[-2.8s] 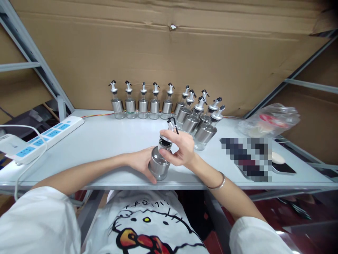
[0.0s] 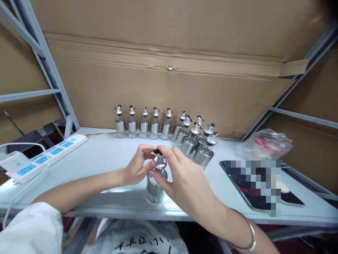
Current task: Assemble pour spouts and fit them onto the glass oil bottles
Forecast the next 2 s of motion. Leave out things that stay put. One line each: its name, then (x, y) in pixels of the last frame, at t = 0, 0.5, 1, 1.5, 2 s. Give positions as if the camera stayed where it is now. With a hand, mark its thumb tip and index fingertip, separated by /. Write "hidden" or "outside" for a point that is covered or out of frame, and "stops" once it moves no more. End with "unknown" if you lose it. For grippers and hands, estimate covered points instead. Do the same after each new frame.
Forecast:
glass oil bottle with steel sleeve: (156, 184) (194, 128) (213, 100) (195, 120) (189, 125)
left hand: (155, 163)/(156, 152) (158, 185)/(165, 166) (162, 188)/(166, 173) stops

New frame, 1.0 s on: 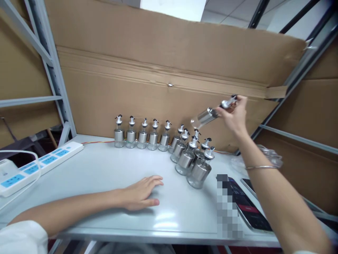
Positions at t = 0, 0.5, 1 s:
glass oil bottle with steel sleeve: (209, 115) (193, 133) (187, 137)
right hand: (214, 110)/(229, 101) (194, 126)/(197, 120) (188, 129)/(189, 128)

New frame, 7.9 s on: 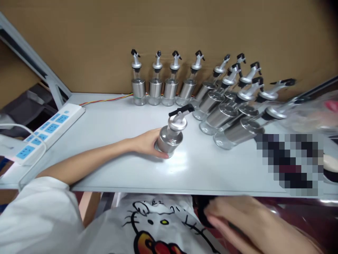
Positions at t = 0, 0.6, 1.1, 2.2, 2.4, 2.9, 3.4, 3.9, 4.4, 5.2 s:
glass oil bottle with steel sleeve: (168, 140) (170, 154) (172, 165) (174, 161) stops
silver pour spout: (178, 121) (178, 130) (179, 140) (189, 134) (175, 138) (178, 132) (178, 131) (180, 132) (187, 141) (194, 129)
black spout lever: (176, 111) (173, 120) (179, 135) (181, 133) (177, 127) (178, 116) (176, 116) (178, 115) (181, 119) (180, 119)
small black spout cap: (190, 108) (186, 115) (183, 124) hidden hidden (180, 117) (181, 117) (184, 119) (191, 123) (199, 113)
black rubber spout stopper: (175, 128) hidden hidden hidden hidden (177, 142) (177, 142) (178, 141) (180, 142) (189, 142)
left hand: (167, 158)/(173, 142) (172, 170)/(178, 141) (170, 180)/(176, 156) (170, 182)/(177, 156) (172, 180)/(177, 154) (173, 179)/(176, 155) (173, 178)/(175, 156) (173, 178)/(176, 156) (174, 176)/(180, 154) (175, 178)/(180, 153)
right hand: (213, 217)/(213, 225) (168, 137)/(173, 135) (178, 163)/(173, 124) (184, 156)/(180, 125) (191, 133)/(181, 132) (181, 112)/(180, 114) (181, 119)/(175, 120) (195, 107)/(178, 108) (176, 151)/(174, 138) (202, 140)/(183, 131)

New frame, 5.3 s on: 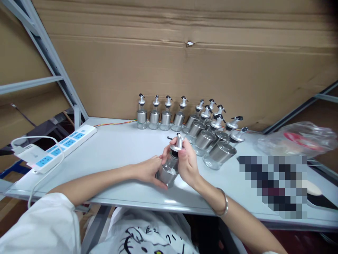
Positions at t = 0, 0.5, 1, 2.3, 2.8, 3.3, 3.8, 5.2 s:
glass oil bottle with steel sleeve: (168, 171) (169, 169) hidden (131, 117) stops
silver pour spout: (177, 143) (179, 135) (181, 132) (172, 142) (165, 150) (163, 160) (164, 162) (162, 166)
small black spout cap: (179, 134) hidden hidden (175, 136) (169, 143) hidden hidden hidden
black rubber spout stopper: (175, 152) (179, 142) (182, 136) (169, 147) (163, 153) (163, 164) (166, 168) (162, 171)
right hand: (182, 149)/(172, 145) (186, 131)/(172, 140) (184, 127)/(176, 136) (170, 140)/(171, 141) (166, 144)/(163, 149) (162, 152)/(160, 157) (163, 155)/(158, 156) (163, 155)/(171, 164)

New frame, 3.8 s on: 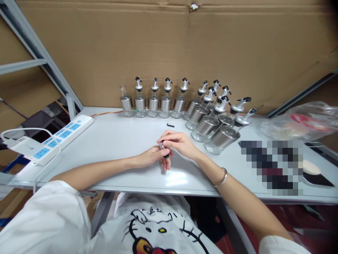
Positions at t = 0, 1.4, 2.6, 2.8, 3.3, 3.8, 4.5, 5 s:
silver pour spout: (164, 150) (163, 153) (164, 151) (163, 156) (165, 166) (165, 166) (165, 163) (165, 158)
small black spout cap: hidden hidden hidden hidden (173, 135) (175, 138) stops
left hand: (171, 150)/(170, 159) (171, 167)/(168, 166) (174, 161)/(168, 162) (174, 164)/(164, 164) (173, 175)/(167, 172) (173, 174)/(167, 171) (174, 171)/(169, 168) (173, 168)/(169, 166)
right hand: (163, 142)/(158, 143) (163, 143)/(172, 151) (164, 141)/(169, 150) (163, 144)/(171, 155) (174, 136)/(173, 137) (177, 136)/(174, 136) (178, 139)/(174, 143) (177, 132)/(178, 139)

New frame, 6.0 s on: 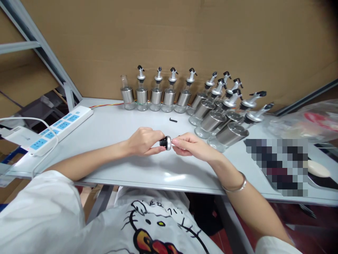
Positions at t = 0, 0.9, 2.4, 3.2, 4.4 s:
silver pour spout: (170, 143) (167, 144) (172, 139) (172, 140) (161, 145)
black rubber spout stopper: (163, 143) (162, 143) (167, 138) (167, 139) (142, 114)
left hand: (166, 149)/(161, 143) (163, 145)/(156, 141) (166, 133)/(161, 139) (164, 142)/(161, 137) (141, 115)/(141, 114)
right hand: (172, 140)/(185, 153) (166, 147)/(175, 154) (169, 143)/(178, 149) (172, 139)/(178, 153) (165, 146)/(163, 144)

